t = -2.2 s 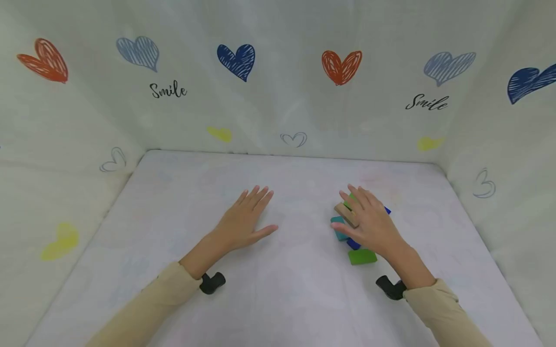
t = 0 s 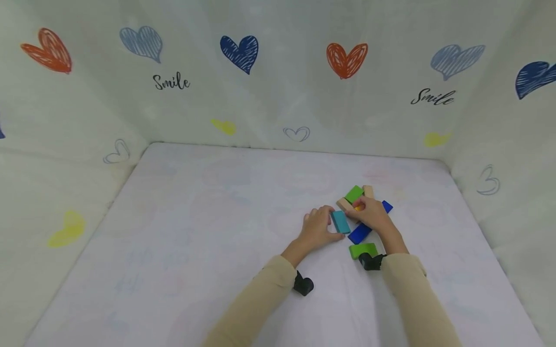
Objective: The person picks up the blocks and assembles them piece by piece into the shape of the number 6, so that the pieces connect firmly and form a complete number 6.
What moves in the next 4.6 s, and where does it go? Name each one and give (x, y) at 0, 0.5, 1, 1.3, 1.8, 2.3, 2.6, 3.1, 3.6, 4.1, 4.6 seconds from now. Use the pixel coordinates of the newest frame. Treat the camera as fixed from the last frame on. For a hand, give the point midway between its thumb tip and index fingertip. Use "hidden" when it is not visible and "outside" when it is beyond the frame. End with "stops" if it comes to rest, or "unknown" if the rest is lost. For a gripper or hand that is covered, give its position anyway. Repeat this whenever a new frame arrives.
teal block: (341, 222) (337, 222) (310, 217) (295, 212) (280, 206) (271, 200) stops
plain wooden block: (347, 207) (346, 207) (340, 202) (330, 196) (308, 190) (293, 186) (288, 183) (286, 183) stops
left hand: (339, 224) (335, 223) (308, 218) (292, 213) (276, 206) (264, 196) (264, 196) (268, 197) (266, 193) stops
right hand: (350, 211) (350, 211) (344, 207) (332, 200) (309, 188) (298, 181) (294, 179) (290, 179) stops

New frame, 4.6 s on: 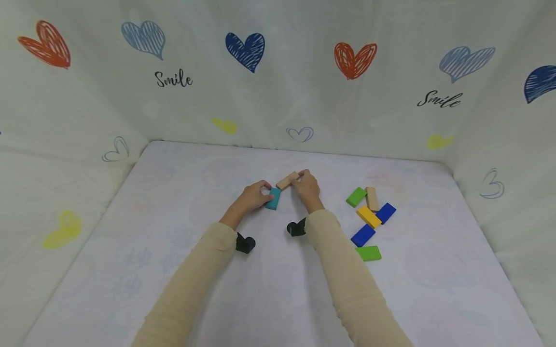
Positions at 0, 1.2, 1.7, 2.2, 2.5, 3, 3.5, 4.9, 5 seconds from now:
dark blue block: (363, 235) (363, 235) (363, 235) (363, 235) (363, 235) (363, 234) (363, 234) (338, 225) (336, 224)
right hand: (293, 177) (306, 189) (336, 208) (366, 220) (372, 228) (367, 236) (366, 238) (338, 228) (335, 227)

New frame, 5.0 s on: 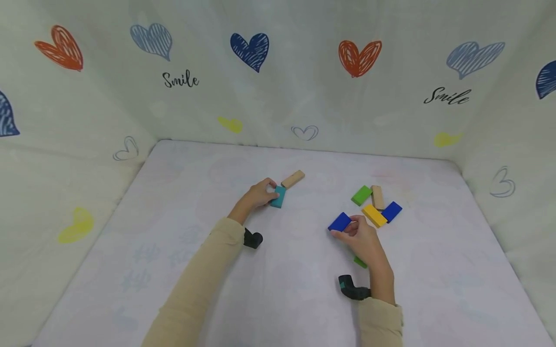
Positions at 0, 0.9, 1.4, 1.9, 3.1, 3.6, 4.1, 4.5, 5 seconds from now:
dark blue block: (340, 223) (306, 227) (282, 237) (279, 230) (279, 221) stops
right hand: (340, 226) (305, 230) (286, 235) (283, 227) (277, 223) stops

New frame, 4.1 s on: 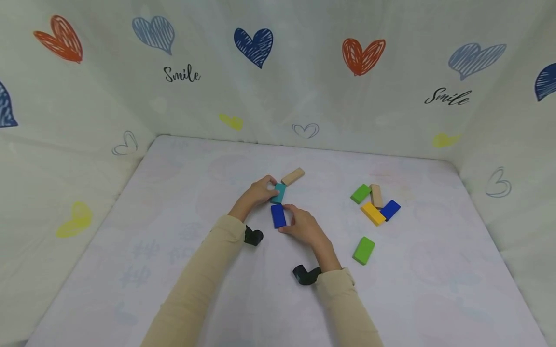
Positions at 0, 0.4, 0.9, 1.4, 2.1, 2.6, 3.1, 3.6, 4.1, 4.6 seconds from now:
left hand: (274, 188) (274, 188) (274, 188) (274, 188) (274, 187) (270, 187) (270, 200) (270, 211) stops
right hand: (279, 219) (277, 218) (275, 217) (275, 218) (277, 216) (299, 220) (347, 226) (367, 246) stops

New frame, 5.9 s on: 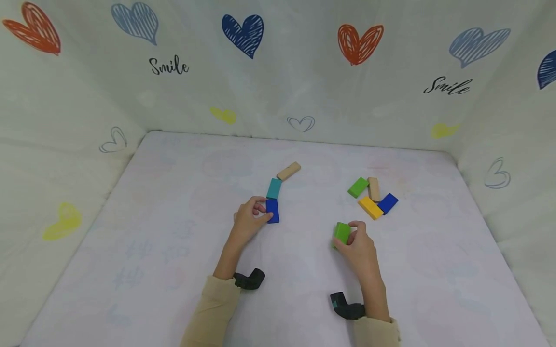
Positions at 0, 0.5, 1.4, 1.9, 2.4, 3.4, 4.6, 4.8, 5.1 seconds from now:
green block: (341, 234) (317, 236) (288, 235) (280, 236) (276, 235) stops
right hand: (343, 234) (316, 235) (284, 234) (276, 233) (272, 233) (272, 243) (271, 236) stops

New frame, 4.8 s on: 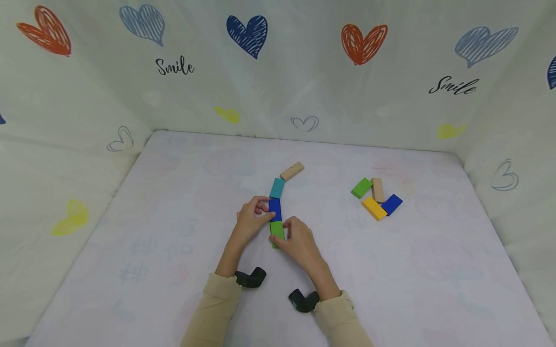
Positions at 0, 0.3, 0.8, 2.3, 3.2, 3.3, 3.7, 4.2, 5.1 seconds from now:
yellow block: (374, 209) (374, 209) (374, 209) (374, 209) (373, 209) (374, 209) (372, 209) (371, 210) (342, 225)
left hand: (269, 207) (268, 207) (268, 207) (267, 223) (270, 234) stops
right hand: (274, 234) (274, 234) (275, 234) (333, 207) (380, 213) (379, 213) (378, 215) (376, 216) (347, 230)

